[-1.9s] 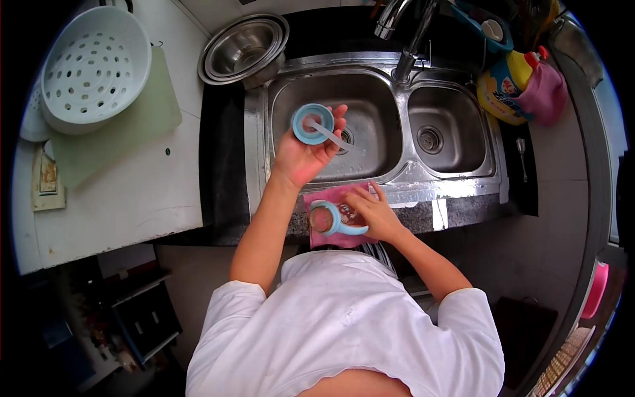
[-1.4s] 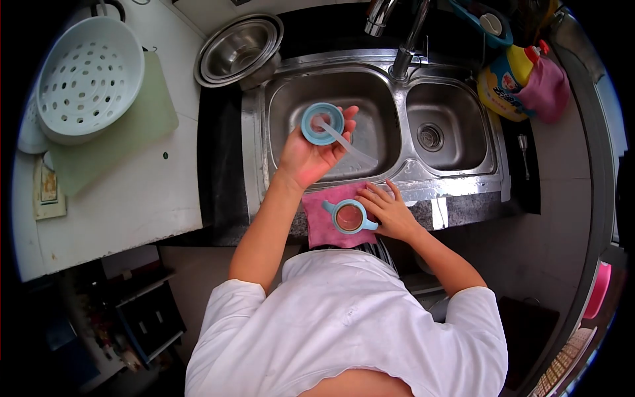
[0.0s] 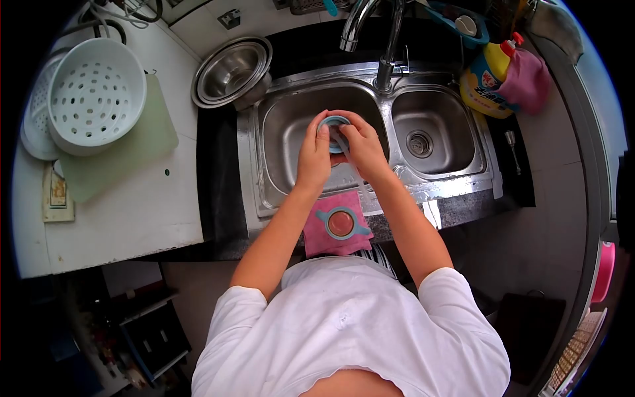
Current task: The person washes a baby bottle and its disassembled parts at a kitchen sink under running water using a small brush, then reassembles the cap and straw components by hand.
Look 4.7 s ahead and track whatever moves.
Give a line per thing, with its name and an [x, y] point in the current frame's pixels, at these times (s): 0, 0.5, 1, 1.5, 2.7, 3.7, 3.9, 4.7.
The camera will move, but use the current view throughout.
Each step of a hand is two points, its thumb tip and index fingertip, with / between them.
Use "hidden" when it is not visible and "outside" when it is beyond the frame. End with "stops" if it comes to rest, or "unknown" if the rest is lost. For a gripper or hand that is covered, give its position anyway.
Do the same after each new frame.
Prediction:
blue bottle cap ring: [334, 133] [339, 136] [332, 129] [333, 127] [336, 124] [360, 122] [354, 108] [344, 99]
clear silicone nipple with straw: [341, 145] [343, 149] [337, 147] [337, 150] [330, 131] [330, 135] [332, 113] hidden
left hand: [323, 126]/[330, 113] [332, 132]/[337, 115] [329, 122]/[333, 110] [325, 126]/[333, 114] [327, 123]/[330, 107] [348, 118]/[346, 118] [344, 111]/[342, 110] [333, 102]/[329, 105]
right hand: [341, 126]/[331, 118] [336, 126]/[335, 121] [339, 120]/[332, 114] [339, 127]/[333, 119] [343, 119]/[343, 112] [361, 114]/[361, 107] [371, 96]/[366, 89] [406, 49]/[405, 56]

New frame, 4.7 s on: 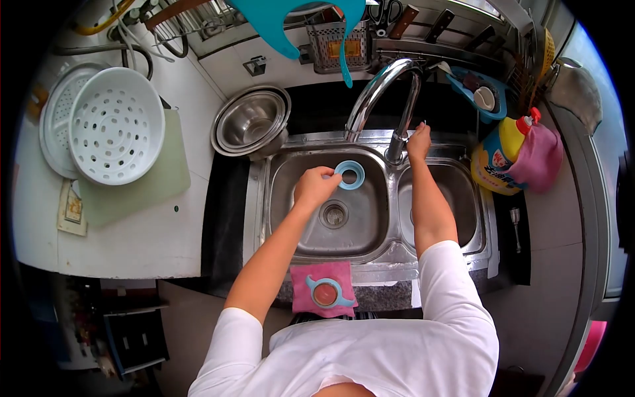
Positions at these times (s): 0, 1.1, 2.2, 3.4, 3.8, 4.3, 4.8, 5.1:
blue bottle cap ring: [349, 175] [347, 170] [352, 175] [352, 168] [345, 170] [350, 169] [347, 168] [371, 200]
clear silicone nipple with straw: hidden [328, 176] hidden hidden hidden hidden [325, 191] [334, 184]
left hand: [338, 177]/[334, 178] [338, 172]/[332, 171] [346, 175]/[343, 169] [345, 174]/[341, 172] [338, 175]/[337, 174] [345, 176]/[345, 176] [324, 190]/[334, 170] [337, 194]/[344, 174]
right hand: [421, 121]/[420, 128] [415, 135]/[424, 131] [347, 179]/[345, 181] [351, 172]/[352, 163] [351, 172]/[355, 165] [347, 174]/[345, 164] [354, 162]/[344, 155] [369, 199]/[364, 189]

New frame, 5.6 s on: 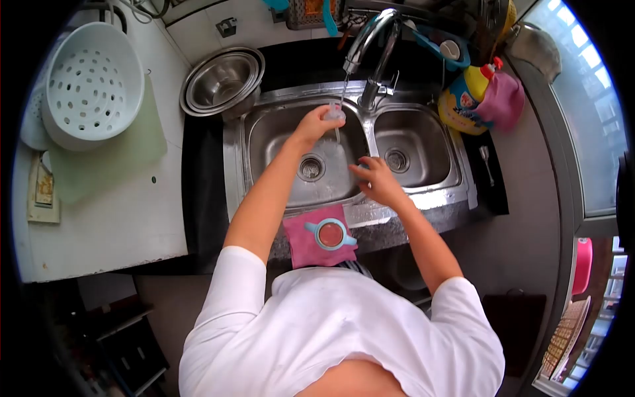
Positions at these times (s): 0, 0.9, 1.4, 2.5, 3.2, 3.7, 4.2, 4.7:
blue bottle cap ring: [363, 173] [331, 235] stops
left hand: [342, 123]/[342, 109] [341, 125]/[336, 108] [337, 121]/[332, 106] [340, 122]/[335, 106] [337, 116]/[337, 101] [336, 120]/[338, 104] [330, 106]/[335, 104] [338, 107]/[343, 110]
right hand: [364, 181]/[352, 163] [345, 151]/[351, 135] [333, 108]/[329, 114] [338, 106]/[338, 118] [337, 102]/[335, 116] [339, 101]/[339, 117] [340, 117]/[337, 115] [349, 102]/[345, 104]

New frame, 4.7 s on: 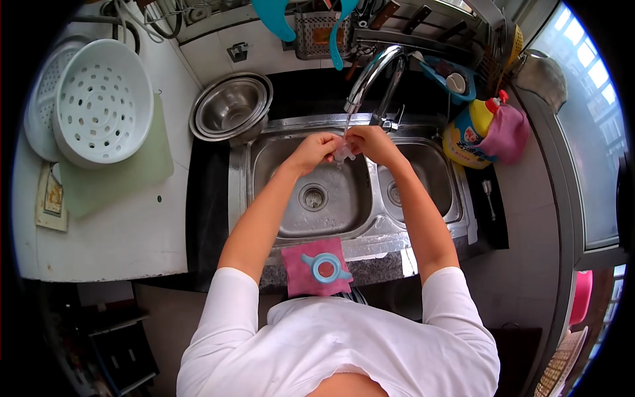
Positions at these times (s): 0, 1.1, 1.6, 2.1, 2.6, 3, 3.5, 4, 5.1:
clear silicone nipple with straw: [342, 151] [340, 145] [334, 138] [336, 134] [334, 137] [341, 144] stops
left hand: [340, 143]/[345, 146] [342, 145]/[345, 142] [341, 148]/[345, 144] [335, 137]/[341, 141] [338, 145]/[343, 143] [343, 144]/[344, 148] [338, 144]/[342, 142] [333, 138]/[329, 144] [339, 137]/[346, 141]
right hand: [351, 139]/[347, 140] [352, 136]/[358, 133] [345, 136]/[349, 142] [338, 145]/[345, 145] [342, 149]/[347, 137] [342, 156]/[346, 140] [346, 151]/[351, 134] [345, 151]/[349, 135] [343, 143]/[348, 136]

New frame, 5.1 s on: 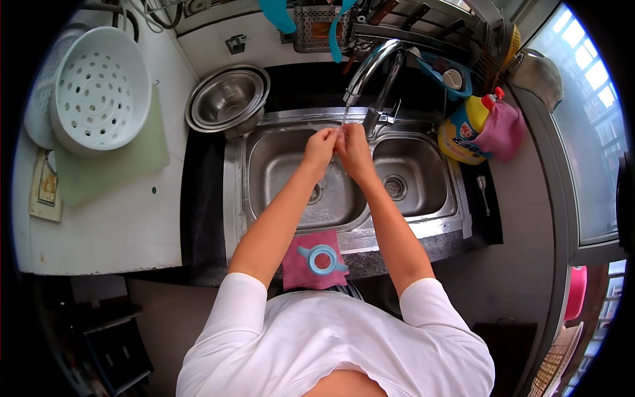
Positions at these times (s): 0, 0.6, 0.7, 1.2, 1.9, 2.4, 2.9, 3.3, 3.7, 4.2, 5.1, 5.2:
clear silicone nipple with straw: [340, 132] [335, 128] [336, 130] [338, 133] [331, 131] [333, 135] [334, 132] [341, 133] [327, 128] [341, 126] stops
left hand: [337, 129]/[343, 133] [329, 120]/[336, 125] [331, 122]/[338, 127] [340, 132]/[344, 133] [332, 128]/[325, 128] [331, 129]/[322, 126] [334, 128]/[335, 132] [337, 129]/[336, 129] [331, 129]/[332, 121] [342, 118]/[339, 122] [346, 119]/[350, 121] [345, 124]/[349, 122]
right hand: [340, 135]/[345, 128] [336, 134]/[336, 120] [337, 134]/[337, 124] [342, 124]/[346, 127] [335, 132]/[336, 127] [340, 136]/[334, 125] [338, 136]/[337, 130] [343, 125]/[348, 130] [334, 137]/[330, 125] [347, 128]/[341, 128] [349, 124]/[340, 130] [351, 125]/[342, 131]

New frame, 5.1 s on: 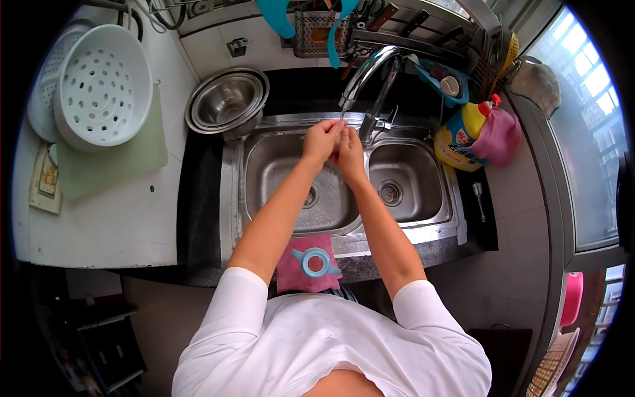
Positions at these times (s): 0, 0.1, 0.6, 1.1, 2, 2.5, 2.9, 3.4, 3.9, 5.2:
clear silicone nipple with straw: [339, 129] [340, 131] [337, 132] [336, 135] [332, 135] [342, 127] [340, 126] [336, 128] [331, 142] [342, 140]
left hand: [342, 124]/[347, 126] [342, 129]/[345, 127] [334, 132]/[335, 122] [340, 132]/[340, 128] [341, 134]/[343, 132] [337, 127]/[342, 120] [327, 143]/[329, 126] [300, 161]/[303, 151] [328, 162]/[330, 156] [327, 161]/[324, 146]
right hand: [345, 129]/[336, 135] [347, 130]/[338, 135] [344, 134]/[335, 143] [346, 129]/[338, 144] [346, 129]/[334, 141] [347, 120]/[345, 130] [331, 124]/[333, 122] [330, 123]/[325, 140] [335, 124]/[325, 134] [338, 147]/[342, 132]

